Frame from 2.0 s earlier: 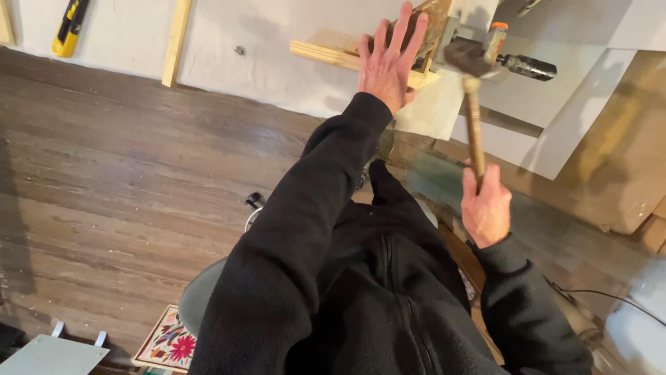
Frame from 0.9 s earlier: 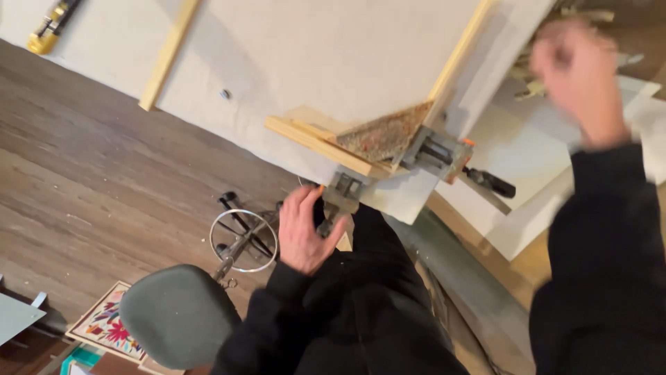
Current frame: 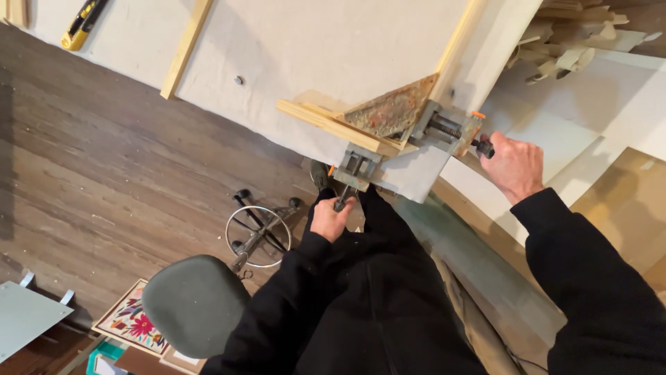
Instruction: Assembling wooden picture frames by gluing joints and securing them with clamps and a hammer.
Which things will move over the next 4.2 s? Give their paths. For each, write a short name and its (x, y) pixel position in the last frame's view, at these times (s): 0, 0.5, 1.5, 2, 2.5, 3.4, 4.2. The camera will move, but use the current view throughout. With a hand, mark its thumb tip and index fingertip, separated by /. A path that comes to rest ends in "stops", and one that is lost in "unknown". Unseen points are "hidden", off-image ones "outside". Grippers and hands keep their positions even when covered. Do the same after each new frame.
mottled triangular plate: (395, 109) (395, 109) (395, 109) (395, 109) (395, 109) (382, 61) (366, 76)
L-shaped wooden frame half: (444, 65) (444, 65) (444, 65) (444, 65) (444, 65) (444, 65) (409, 102)
black clamp screw handle: (487, 149) (505, 149) (504, 148) (494, 148) (517, 158) stops
black clamp screw handle: (339, 205) (337, 212) (329, 211) (325, 214) (332, 221) (350, 239) (350, 239)
left hand: (354, 196)/(345, 206) (354, 221)/(338, 205) (340, 215)/(322, 208) (313, 210)/(334, 220) (366, 163)/(321, 127) (372, 101)/(353, 53) (328, 119)/(340, 95)
right hand: (482, 147)/(493, 146) (525, 134)/(503, 165) (525, 143)/(500, 165) (495, 158)/(510, 146) (503, 172)/(536, 122) (470, 96)/(484, 85) (435, 36)/(458, 19)

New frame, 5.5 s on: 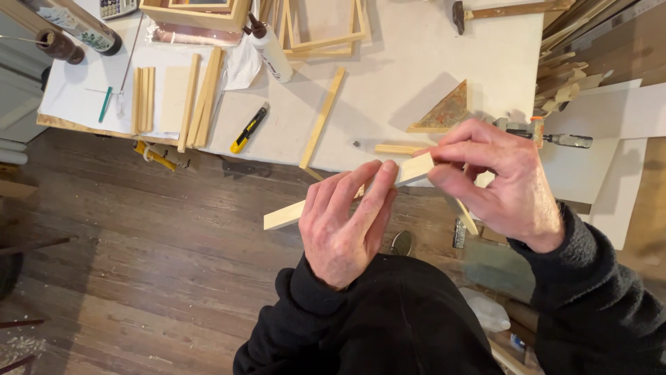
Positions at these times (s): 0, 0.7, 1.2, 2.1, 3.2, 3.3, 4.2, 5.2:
L-shaped wooden frame half: (406, 172) (414, 189) (420, 202) (418, 215) (271, 134) (276, 128) (327, 106) (327, 106)
yellow and black utility knife: (250, 128) (250, 128) (250, 128) (250, 128) (250, 128) (250, 128) (250, 128) (273, 139)
left hand: (389, 192)/(391, 161) (394, 205)/(406, 175) (401, 215)/(414, 184) (401, 224)/(410, 195) (243, 192)/(231, 185) (254, 186)/(243, 179) (333, 133)/(360, 108) (277, 164)/(259, 142)
right hand: (434, 174)/(431, 158) (448, 245)/(463, 159) (475, 277)/(480, 191) (491, 314)/(524, 205) (499, 211)/(505, 195) (492, 216)/(497, 198) (342, 223)/(360, 168) (446, 173)/(442, 190)

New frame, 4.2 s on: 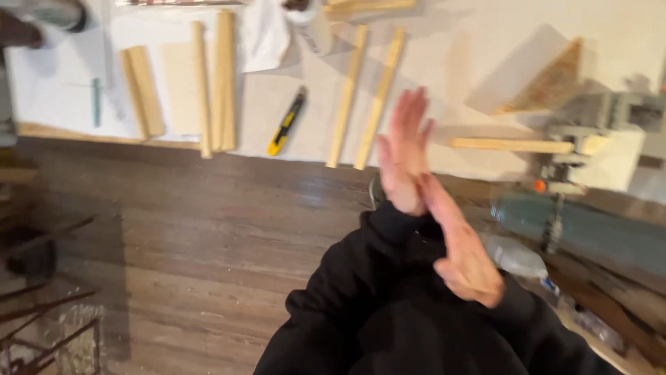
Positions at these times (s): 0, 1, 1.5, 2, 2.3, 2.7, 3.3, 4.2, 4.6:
yellow and black utility knife: (287, 123) (281, 140) (478, 167) (623, 160) (621, 162) (618, 173) (622, 169) (621, 166) (628, 164)
left hand: (388, 146)/(410, 100) (301, 165)/(276, 146) (483, 179)/(477, 171) (581, 158)/(595, 128) (542, 152)/(561, 128) (539, 151)/(557, 129) (538, 153)/(554, 131) (532, 153)/(550, 130) (528, 152)/(546, 131)
right hand: (433, 268)/(426, 179) (517, 151)/(512, 171) (592, 163)/(592, 133) (601, 154)/(615, 136) (597, 156)/(611, 138) (592, 166)/(597, 147) (600, 162)/(605, 143) (592, 165)/(594, 148) (591, 162)/(595, 146)

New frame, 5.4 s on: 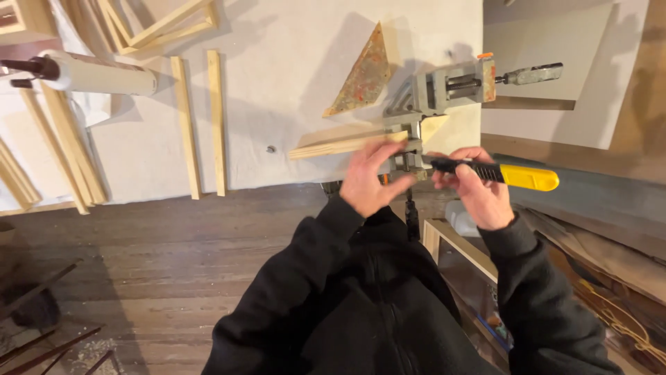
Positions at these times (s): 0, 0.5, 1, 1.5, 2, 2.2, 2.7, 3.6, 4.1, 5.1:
L-shaped wooden frame half: (218, 122) (218, 122) (218, 122) (218, 122) (262, 153) (203, 264) (71, 321) (65, 308) (67, 306) (70, 303)
yellow and black utility knife: (494, 172) (372, 182) (158, 204) (129, 187) stops
white glue bottle with brown nozzle: (94, 75) (94, 75) (94, 75) (94, 75) (73, 131) outside (220, 68) (142, 127) (121, 133) (121, 134)
left hand: (408, 177)/(402, 147) (276, 232)/(286, 233) (224, 270)/(234, 273) (256, 202)/(248, 186) (263, 188)/(258, 175) (244, 225)/(231, 208) (114, 275)/(110, 264) (162, 238)/(148, 248) (165, 237)/(148, 246) (170, 238)/(154, 245)
right hand: (461, 170)/(457, 158) (350, 194)/(342, 192) (167, 200)/(165, 199) (145, 137)/(140, 146) (93, 101)/(86, 129) (7, 115)/(11, 140) (211, 103)/(260, 28) (138, 157)/(193, 102) (118, 165)/(186, 121) (119, 163)/(182, 124)

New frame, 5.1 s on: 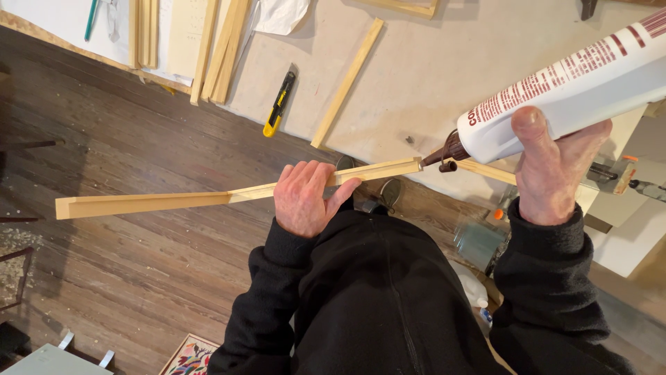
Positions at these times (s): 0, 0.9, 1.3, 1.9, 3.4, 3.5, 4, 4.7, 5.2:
L-shaped wooden frame half: (347, 83) (347, 83) (347, 83) (347, 83) (347, 83) (347, 83) (347, 83) (278, 111) (123, 184)
L-shaped wooden frame half: (245, 194) (366, 187) (379, 183) (381, 178) (399, 72) (406, 76) (416, 51) stops
white glue bottle with brown nozzle: (562, 94) (496, 107) (492, 109) (498, 100) (655, 262) (650, 256) (631, 229) (591, 177) (476, 115)
left hand: (357, 181)/(332, 177) (454, 181)/(439, 168) (469, 183)/(456, 171) (472, 181)/(456, 170) (456, 55)/(463, 38) (462, 56)/(469, 39) (442, 121)/(447, 104) (274, 126)/(279, 109) (187, 146)/(186, 137)
right hand: (525, 116)/(536, 103) (513, 144)/(558, 64) (477, 153)/(530, 74) (478, 141)/(522, 72) (657, 275)/(656, 261) unknown

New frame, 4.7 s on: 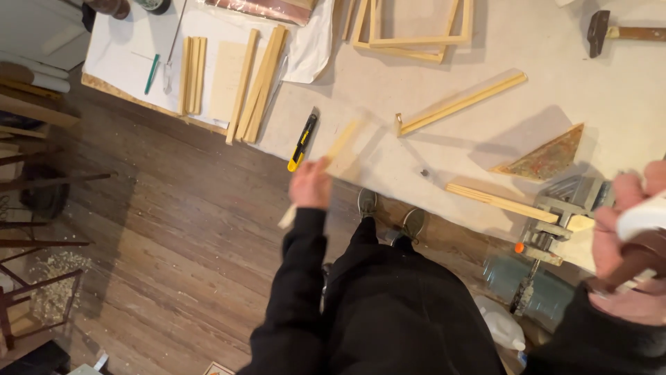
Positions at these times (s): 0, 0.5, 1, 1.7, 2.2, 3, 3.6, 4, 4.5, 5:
L-shaped wooden frame half: (327, 161) (196, 224) (231, 214) (230, 214) (226, 215) (358, 204) (357, 203) (356, 204) (359, 203) (337, 195)
white glue bottle with brown nozzle: (643, 231) (526, 174) (545, 170) (538, 169) (534, 155) (434, 170) (431, 174) (433, 175) (439, 168) (541, 58)
left hand: (320, 175)/(326, 160) (250, 192)/(250, 184) (337, 205)/(318, 197) (344, 209)/(322, 202) (346, 208)/(323, 200) (436, 216)/(430, 199) (438, 217)/(433, 201) (437, 218)/(432, 199) (440, 218)/(434, 202) (415, 196)/(406, 185)
right hand: outside (554, 196)/(546, 149) (535, 188)/(570, 151) (535, 190)/(576, 152) (543, 223)/(599, 153) (452, 199)/(461, 153) (447, 207)/(461, 163) (451, 209)/(462, 165) (459, 198)/(466, 162) (426, 94)/(441, 58)

